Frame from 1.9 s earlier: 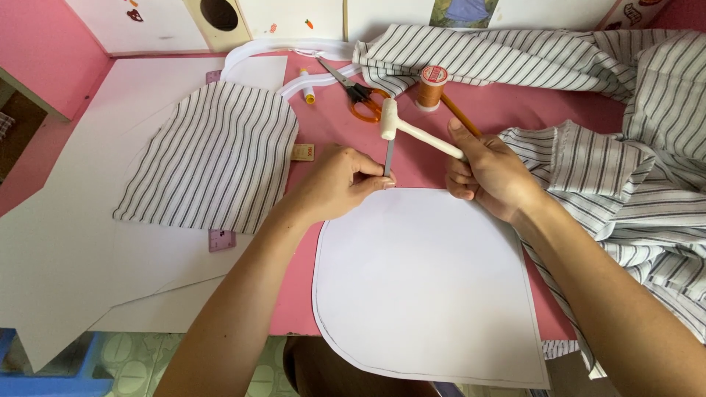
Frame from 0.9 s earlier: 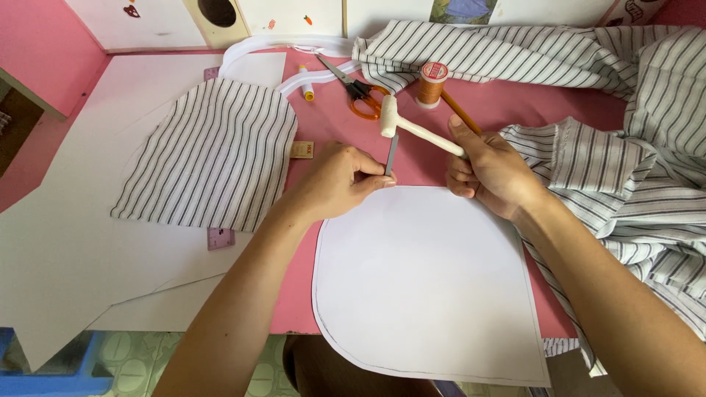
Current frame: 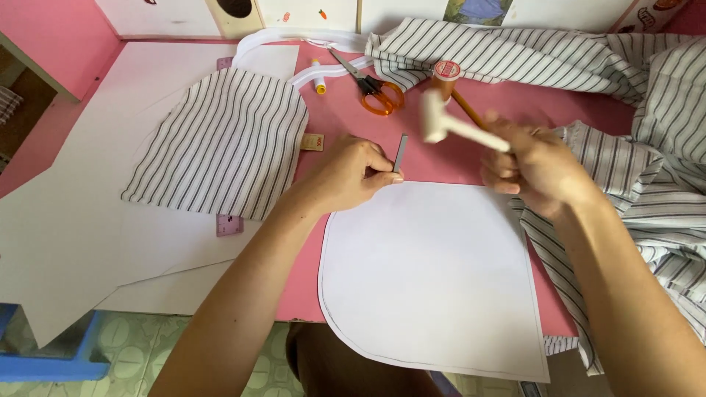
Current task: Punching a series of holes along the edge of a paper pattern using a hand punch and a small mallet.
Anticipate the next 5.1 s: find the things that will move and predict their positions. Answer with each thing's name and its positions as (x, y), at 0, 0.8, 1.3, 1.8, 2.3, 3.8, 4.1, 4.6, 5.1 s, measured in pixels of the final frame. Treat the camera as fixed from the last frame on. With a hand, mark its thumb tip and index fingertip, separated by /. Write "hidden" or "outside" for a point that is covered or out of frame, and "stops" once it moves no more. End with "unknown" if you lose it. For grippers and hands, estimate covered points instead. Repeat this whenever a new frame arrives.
small white mallet: (463, 129) (423, 133) (426, 130) (433, 122) (434, 124) (422, 135) (422, 135) (435, 124) (441, 118)
thin metal hand punch: (399, 156) (389, 150) (394, 150) (398, 148) (397, 152) (385, 145) (381, 135) (394, 143) (394, 143)
left hand: (401, 178)/(384, 186) (387, 173)/(383, 185) (389, 175)/(392, 179) (387, 174)/(395, 169) (387, 176)/(395, 173) (383, 171)/(388, 174) (382, 167)/(388, 166) (388, 172)/(395, 165) (385, 172)/(395, 166)
right hand: (485, 116)/(507, 153) (450, 119)/(472, 171) (454, 118)/(477, 169) (458, 107)/(475, 163) (459, 107)/(476, 164) (450, 125)/(466, 167) (450, 127)/(464, 169) (458, 113)/(478, 164) (462, 107)/(483, 161)

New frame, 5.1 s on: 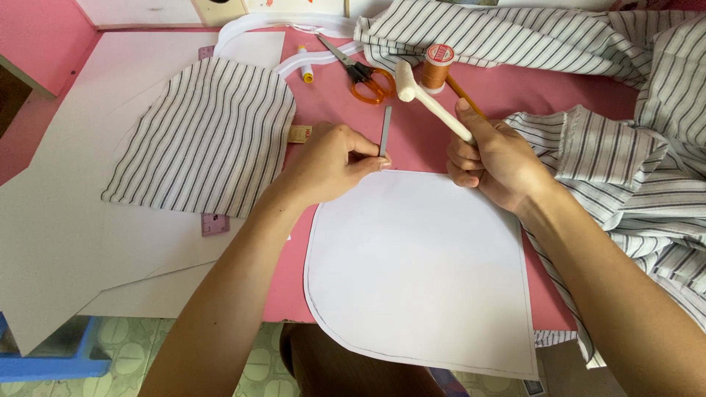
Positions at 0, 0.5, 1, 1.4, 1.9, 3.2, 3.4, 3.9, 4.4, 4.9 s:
small white mallet: (432, 106) (431, 106) (477, 84) (440, 104) (414, 123) (413, 122) (414, 122) (434, 108) (430, 107) (430, 101)
thin metal hand punch: (385, 133) (384, 137) (386, 138) (384, 143) (373, 128) (381, 143) (383, 143) (383, 138) (382, 136) (397, 142)
left hand: (376, 164)/(386, 157) (376, 165)/(384, 158) (381, 168)/(388, 159) (376, 169)/(384, 164) (372, 161)/(375, 166) (372, 164)/(381, 158) (372, 164)/(381, 156) (375, 166)/(382, 159) (375, 165)/(382, 158) (386, 166)/(391, 171)
right hand: (454, 94)/(478, 150) (455, 93)/(477, 151) (480, 100)/(491, 151) (469, 98)/(487, 145) (446, 107)/(468, 156) (444, 105)/(463, 157) (444, 105)/(463, 158) (465, 98)/(490, 148) (460, 93)/(479, 153) (459, 92)/(478, 151)

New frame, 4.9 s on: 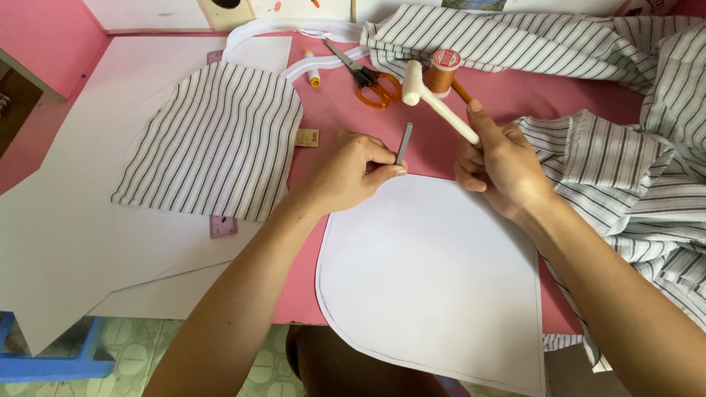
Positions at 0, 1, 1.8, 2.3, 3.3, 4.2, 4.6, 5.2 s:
small white mallet: (438, 106) (421, 120) (428, 108) (428, 111) (428, 112) (466, 100) (448, 102) (433, 113)
thin metal hand punch: (404, 146) (396, 138) (405, 137) (404, 134) (404, 137) (405, 143) (397, 142) (383, 127)
left hand: (393, 170)/(398, 175) (392, 165)/(396, 159) (396, 164)/(404, 161) (396, 165)/(405, 159) (394, 165)/(404, 159) (406, 166)/(401, 170) (396, 170)/(402, 167) (388, 157)/(395, 154)
right hand: (467, 98)/(485, 156) (460, 105)/(476, 159) (464, 97)/(474, 157) (461, 98)/(474, 157) (462, 98)/(475, 157) (498, 91)/(517, 132) (476, 94)/(492, 156) (476, 103)/(478, 162)

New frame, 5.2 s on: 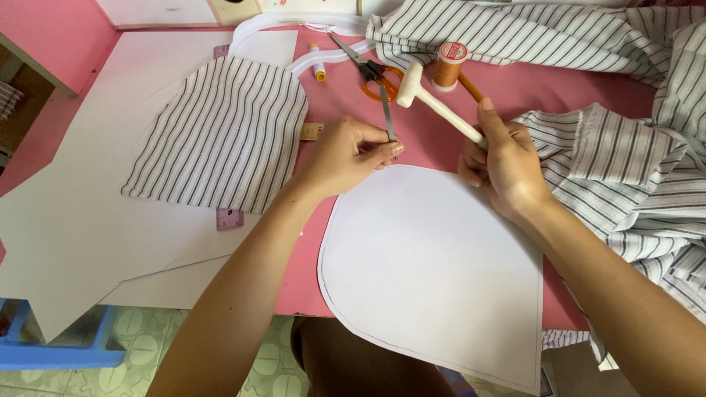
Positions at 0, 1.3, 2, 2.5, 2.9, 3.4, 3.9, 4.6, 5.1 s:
small white mallet: (438, 107) (435, 109) (462, 104) (455, 98) (431, 115) (431, 115) (430, 116) (437, 118) (431, 114)
thin metal hand punch: (388, 121) (409, 133) (408, 138) (399, 132) (394, 123) (403, 133) (402, 134) (402, 140) (398, 130)
left hand: (393, 151)/(399, 148) (397, 159)/(404, 162) (408, 159)/(381, 172) (394, 159)/(401, 158) (390, 153)/(396, 150) (395, 157)/(400, 162) stops
right hand: (482, 97)/(483, 157) (477, 98)/(480, 156) (486, 93)/(506, 130) (481, 93)/(492, 153) (465, 99)/(478, 163) (466, 97)/(479, 163) (463, 97)/(478, 164) (476, 107)/(505, 156) (463, 103)/(481, 161)

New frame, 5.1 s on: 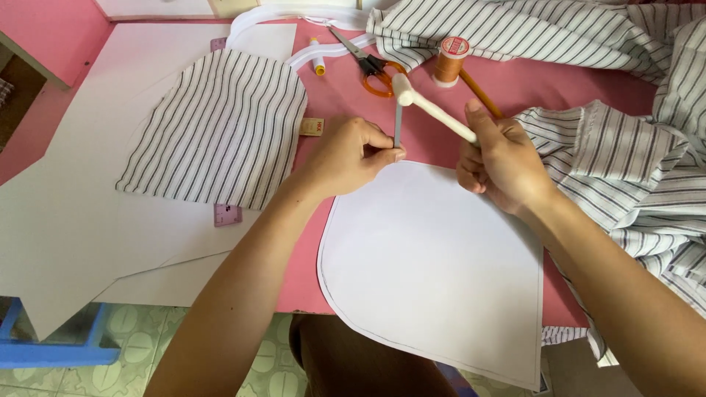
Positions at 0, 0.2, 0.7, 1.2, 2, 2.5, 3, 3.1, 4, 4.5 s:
small white mallet: (432, 110) (429, 112) (432, 110) (445, 98) (456, 97) (429, 111) (440, 99) (442, 99) (441, 99) (451, 92)
right hand: (465, 99)/(483, 158) (461, 101)/(481, 158) (465, 97)/(482, 158) (473, 89)/(492, 150) (499, 95)/(514, 140) (467, 103)/(480, 163) (478, 100)/(485, 154) (477, 96)/(486, 154) (478, 94)/(488, 158) (486, 87)/(501, 150)

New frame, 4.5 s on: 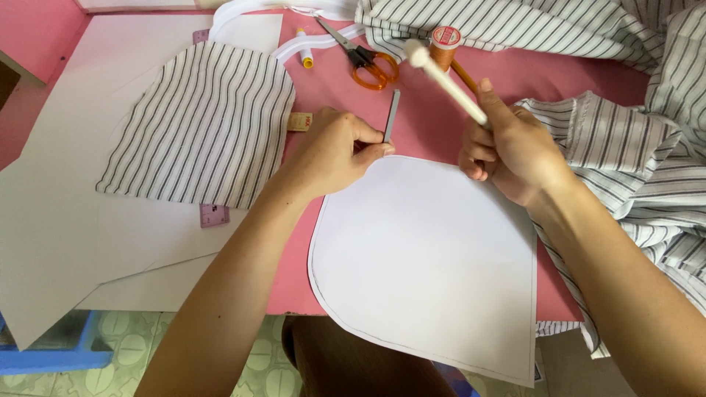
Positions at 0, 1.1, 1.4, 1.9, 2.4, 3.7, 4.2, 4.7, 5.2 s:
small white mallet: (443, 82) (416, 111) (416, 113) (434, 95) (438, 93) (435, 112) (415, 114) (421, 109) (428, 102)
thin metal hand punch: (390, 119) (373, 112) (377, 119) (384, 114) (384, 115) (389, 131) (373, 114) (376, 116) (379, 117)
left hand: (380, 150)/(389, 141) (375, 145)/(378, 147) (377, 145)/(382, 142) (377, 145)/(381, 144) (376, 146)/(382, 143) (378, 154)/(386, 151) (376, 149)/(379, 153) (369, 146)/(376, 154) (372, 147)/(380, 146)
right hand: (479, 77)/(495, 142) (453, 96)/(469, 146) (454, 99)/(465, 148) (466, 85)/(485, 142) (468, 81)/(488, 141) (473, 96)/(503, 140) (448, 108)/(465, 154) (455, 100)/(468, 154) (460, 89)/(475, 148)

